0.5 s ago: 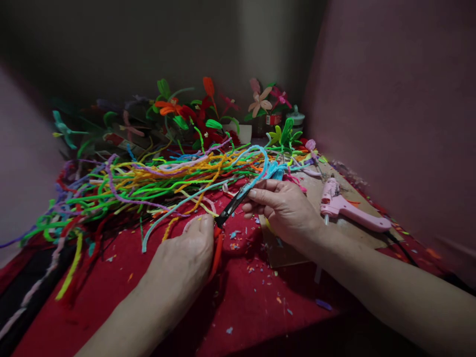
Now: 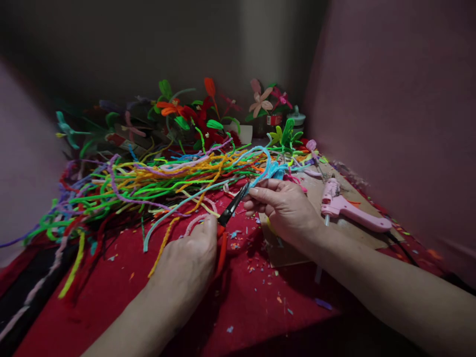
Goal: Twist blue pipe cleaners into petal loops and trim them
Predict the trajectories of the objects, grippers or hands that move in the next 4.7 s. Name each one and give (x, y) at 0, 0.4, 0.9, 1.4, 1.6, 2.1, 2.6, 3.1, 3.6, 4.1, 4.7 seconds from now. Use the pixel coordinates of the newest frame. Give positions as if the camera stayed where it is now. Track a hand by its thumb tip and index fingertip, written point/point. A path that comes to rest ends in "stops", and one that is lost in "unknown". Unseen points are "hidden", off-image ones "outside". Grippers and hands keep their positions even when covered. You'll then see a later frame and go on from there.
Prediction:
red and yellow handled scissors: (224, 218) (195, 192) (203, 197) (199, 195) (198, 194) (197, 193) (194, 193) (198, 194) (200, 192) (213, 206) hidden
light blue pipe cleaner: (267, 154) (257, 160) (248, 163) (287, 176) (299, 188) (297, 195) (249, 168) (251, 162) (257, 169) (269, 181) (238, 209)
left hand: (200, 240)/(210, 239) (226, 221)/(217, 224) (231, 224)/(221, 235) (233, 223)/(221, 220) (232, 224)/(221, 223) (228, 221)/(219, 230) (226, 222)/(221, 231) (234, 222)/(222, 220) (231, 222)/(216, 219) (209, 221)/(201, 221) (218, 202)/(226, 203)
right hand: (248, 189)/(253, 193) (239, 207)/(242, 208) (234, 215)/(234, 217) (239, 208)/(235, 211) (238, 210)/(238, 211) (238, 212)/(236, 209) (233, 212)/(237, 215) (239, 207)/(241, 213) (251, 193)/(255, 192) (271, 157)/(264, 161) (250, 184)/(238, 197)

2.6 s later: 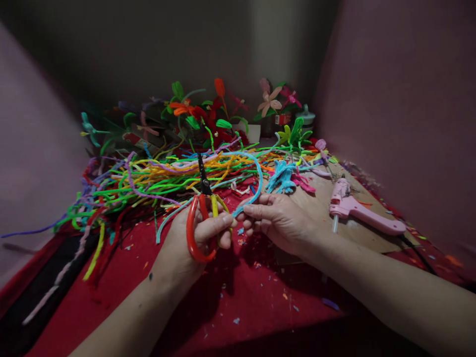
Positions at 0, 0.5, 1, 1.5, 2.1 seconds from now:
red and yellow handled scissors: (205, 188) (209, 189) (210, 187) (222, 202) hidden
light blue pipe cleaner: (258, 166) (260, 159) (266, 167) (278, 178) (247, 204)
left hand: (235, 217)/(230, 225) (243, 217)/(230, 215) (240, 217)/(225, 214) (218, 217)/(210, 216) (227, 197)/(235, 199)
right hand: (241, 208)/(245, 211) (248, 203)/(250, 209) (260, 189)/(263, 188) (280, 155)/(273, 159) (259, 181)/(246, 193)

